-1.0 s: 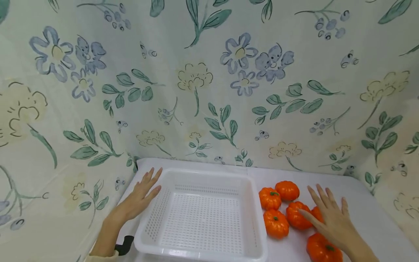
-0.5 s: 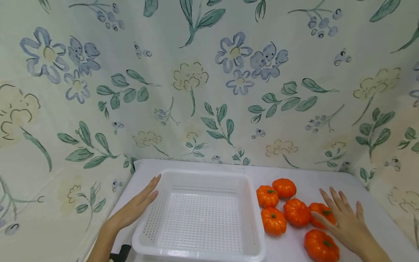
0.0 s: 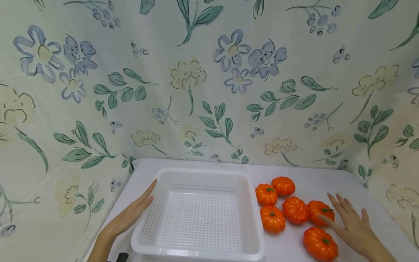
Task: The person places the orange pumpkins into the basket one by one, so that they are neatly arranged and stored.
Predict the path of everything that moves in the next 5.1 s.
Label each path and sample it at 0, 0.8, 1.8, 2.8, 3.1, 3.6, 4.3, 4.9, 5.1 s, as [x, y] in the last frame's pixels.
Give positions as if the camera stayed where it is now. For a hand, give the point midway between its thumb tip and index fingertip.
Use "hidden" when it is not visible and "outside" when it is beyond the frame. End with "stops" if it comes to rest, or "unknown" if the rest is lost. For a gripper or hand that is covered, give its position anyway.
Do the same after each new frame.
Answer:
small orange pumpkin: [320, 213] [320, 213] [317, 210] [279, 181] [258, 175] [220, 177] [181, 188] [171, 196] [172, 199]
right hand: [330, 204] [325, 211] [324, 209] [286, 176] [265, 171] [226, 175] [185, 187] [175, 196] [176, 198]

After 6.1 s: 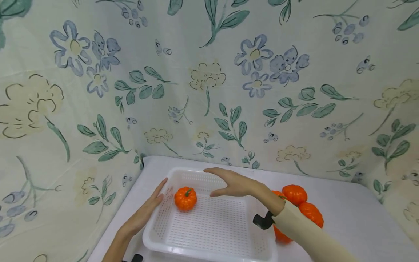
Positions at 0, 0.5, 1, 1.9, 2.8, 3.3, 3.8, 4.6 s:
small orange pumpkin: [278, 197] [278, 197] [278, 197] [278, 197] [279, 201] [280, 197] [281, 177] [251, 170]
right hand: [210, 184] [253, 173] [279, 180] [279, 196] [279, 200] [280, 193] [282, 173] [252, 168]

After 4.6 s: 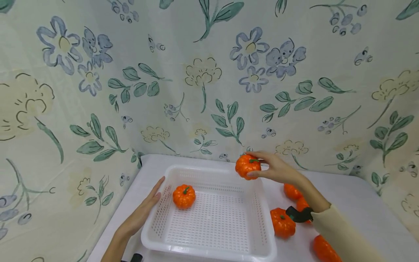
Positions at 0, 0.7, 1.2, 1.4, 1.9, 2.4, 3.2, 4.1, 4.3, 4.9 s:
small orange pumpkin: [248, 167] [214, 181] [205, 193] [205, 196] [206, 200] stops
right hand: [250, 164] [215, 180] [205, 192] [205, 196] [206, 201] [208, 199] [237, 180] [291, 192] [301, 198] [307, 209]

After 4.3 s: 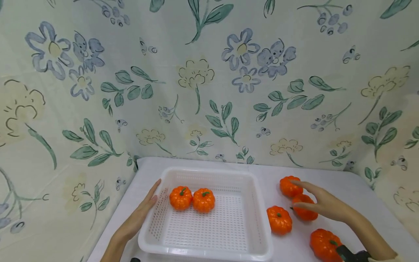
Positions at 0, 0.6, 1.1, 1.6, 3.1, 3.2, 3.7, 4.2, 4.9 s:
small orange pumpkin: [304, 207] [305, 208] [305, 207] [303, 212] [320, 216] [321, 216] [322, 217] [319, 216] [298, 190]
right hand: [295, 195] [303, 206] [302, 206] [303, 205] [323, 211] [324, 212] [324, 213] [319, 212] [298, 187]

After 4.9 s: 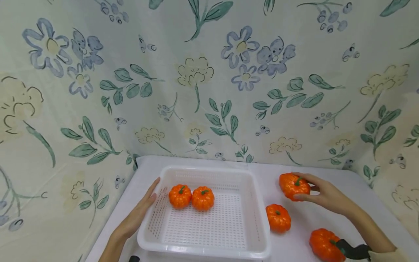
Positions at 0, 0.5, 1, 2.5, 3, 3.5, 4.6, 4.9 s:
small orange pumpkin: [297, 188] [270, 177] [248, 181] [227, 199] [227, 200] stops
right hand: [297, 185] [271, 174] [248, 180] [228, 199] [228, 202] [229, 202] [281, 174] [287, 178]

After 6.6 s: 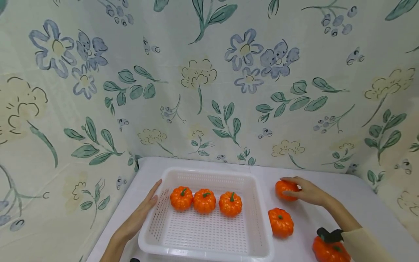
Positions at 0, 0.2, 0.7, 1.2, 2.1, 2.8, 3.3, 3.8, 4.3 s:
small orange pumpkin: [287, 190] [285, 192] [284, 199] [287, 200] [291, 201] [293, 201] [288, 201] [292, 202] [296, 205]
right hand: [285, 188] [283, 188] [283, 194] [285, 196] [294, 198] [294, 199] [288, 197] [293, 201] [297, 205]

